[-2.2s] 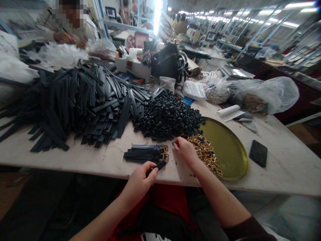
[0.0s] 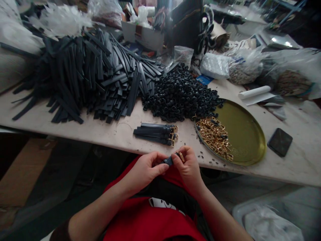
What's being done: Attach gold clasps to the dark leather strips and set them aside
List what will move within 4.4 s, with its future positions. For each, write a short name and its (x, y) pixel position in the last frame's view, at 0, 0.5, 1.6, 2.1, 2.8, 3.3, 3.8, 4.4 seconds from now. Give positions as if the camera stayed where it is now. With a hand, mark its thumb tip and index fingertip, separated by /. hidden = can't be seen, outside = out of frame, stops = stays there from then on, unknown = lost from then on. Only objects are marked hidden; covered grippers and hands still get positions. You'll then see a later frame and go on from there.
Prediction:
dark leather strip with gold clasp: (167, 161) (172, 186) (151, 129) hidden hidden hidden hidden hidden
dark leather strip: hidden hidden hidden (134, 102) (161, 195) (160, 176) (159, 174) (173, 150)
left hand: (167, 167)/(169, 162) (174, 189)/(173, 182) (137, 103)/(135, 101) (142, 102)/(142, 105) (176, 175)/(180, 174) (174, 154)/(180, 155) (172, 154)/(178, 152) (176, 152)/(175, 157)
right hand: (173, 155)/(178, 155) (176, 181)/(173, 184) (159, 134)/(159, 126) (164, 138)/(166, 126) (203, 132)/(200, 132) (203, 126)/(204, 129) (198, 126)/(198, 125) (188, 144)/(188, 146)

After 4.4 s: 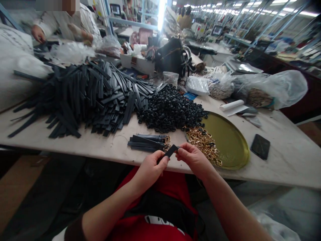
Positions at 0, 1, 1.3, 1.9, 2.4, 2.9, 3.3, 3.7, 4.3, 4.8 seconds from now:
dark leather strip: (166, 156) (167, 177) (170, 170) (170, 160) (172, 163) (161, 178) (162, 178) (163, 172) (164, 176) (159, 158)
gold clasp: hidden hidden hidden hidden (181, 166) (170, 182) (164, 178) (162, 174) (165, 174) hidden
small black leather loop: (177, 151) (170, 175) (171, 168) hidden hidden hidden hidden hidden hidden hidden
left hand: (168, 158)/(167, 163) (165, 183)/(163, 193) (170, 178)/(172, 176) (170, 163)/(170, 167) (178, 168)/(175, 169) (166, 186)/(166, 183) (163, 185)/(166, 189) (164, 176)/(162, 181) (169, 178)/(162, 183) (163, 159)/(164, 161)
right hand: (178, 150)/(179, 152) (174, 174)/(172, 169) (173, 169)/(172, 160) (195, 143)/(195, 143) (180, 165)/(181, 171) (175, 179)/(171, 182) (167, 177)/(166, 173) (168, 170)/(166, 173) (167, 172)/(169, 175) (177, 130)/(175, 131)

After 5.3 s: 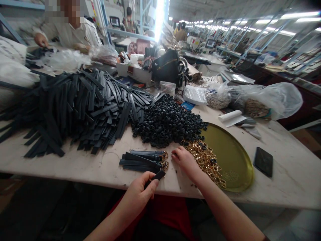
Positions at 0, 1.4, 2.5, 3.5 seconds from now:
dark leather strip: (154, 179) (159, 204) outside outside
gold clasp: hidden (157, 204) (181, 240) hidden
small black leather loop: (173, 155) (167, 205) outside hidden
left hand: (158, 181)/(158, 185) (158, 207)/(160, 195) outside outside
right hand: (174, 155)/(172, 155) (173, 201)/(166, 202) outside/(171, 239) outside

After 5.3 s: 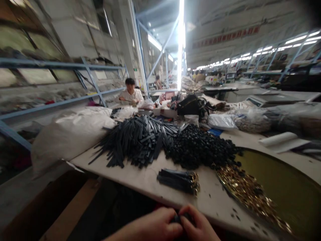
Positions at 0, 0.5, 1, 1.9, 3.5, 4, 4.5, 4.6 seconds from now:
dark leather strip: (177, 219) (178, 224) (176, 223) (180, 186) hidden hidden hidden hidden
bundle of leather strips with gold clasps: (178, 181) (178, 181) (178, 181) (178, 177) (73, 197) hidden hidden hidden
left hand: (184, 229)/(183, 233) (182, 228)/(177, 240) (175, 226)/(170, 239) (180, 193)/(182, 186) (72, 193)/(71, 194) (87, 174)/(88, 174) (117, 155)/(118, 157) (115, 153)/(117, 156)
right hand: (181, 217)/(178, 217) (182, 225)/(182, 224) (180, 225)/(179, 224) (189, 187)/(186, 184) unknown

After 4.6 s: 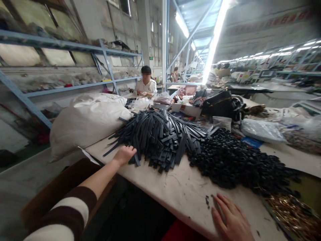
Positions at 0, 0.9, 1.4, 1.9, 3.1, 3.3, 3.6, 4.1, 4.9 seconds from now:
dark leather strip: (135, 155) outside (259, 231) (229, 216) outside (211, 237) (222, 217) outside (237, 218)
small black leather loop: hidden hidden hidden hidden (230, 202) (238, 212) (240, 217) outside hidden
left hand: (134, 151)/(135, 153) outside (248, 204)/(237, 201) (223, 209)/(214, 203) (217, 224)/(223, 221) (221, 212)/(228, 220) (228, 220)/(231, 227) outside (244, 224)/(239, 231)
right hand: (216, 212)/(215, 199) (277, 234)/outside (278, 228)/(268, 240) outside (233, 203)/(232, 202) (242, 212)/(234, 205) (246, 219)/(239, 213) outside (292, 216)/(292, 222)

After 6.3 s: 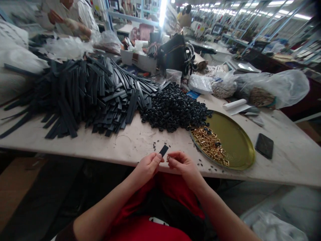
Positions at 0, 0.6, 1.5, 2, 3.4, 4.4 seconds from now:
dark leather strip: (161, 154) (164, 165) (164, 170) (165, 167) (166, 168) (166, 165)
gold clasp: (169, 159) (168, 160) (164, 172) (164, 169) (163, 171) hidden
left hand: (162, 157)/(163, 164) (165, 167)/(165, 175) (164, 172)/(162, 179) (164, 168)/(163, 176) (164, 171)/(160, 178) (169, 165)/(165, 173)
right hand: (169, 160)/(169, 157) (170, 160)/(167, 160) (168, 166)/(168, 171) (169, 162)/(169, 168) (165, 171)/(167, 173) (193, 128)/(193, 127)

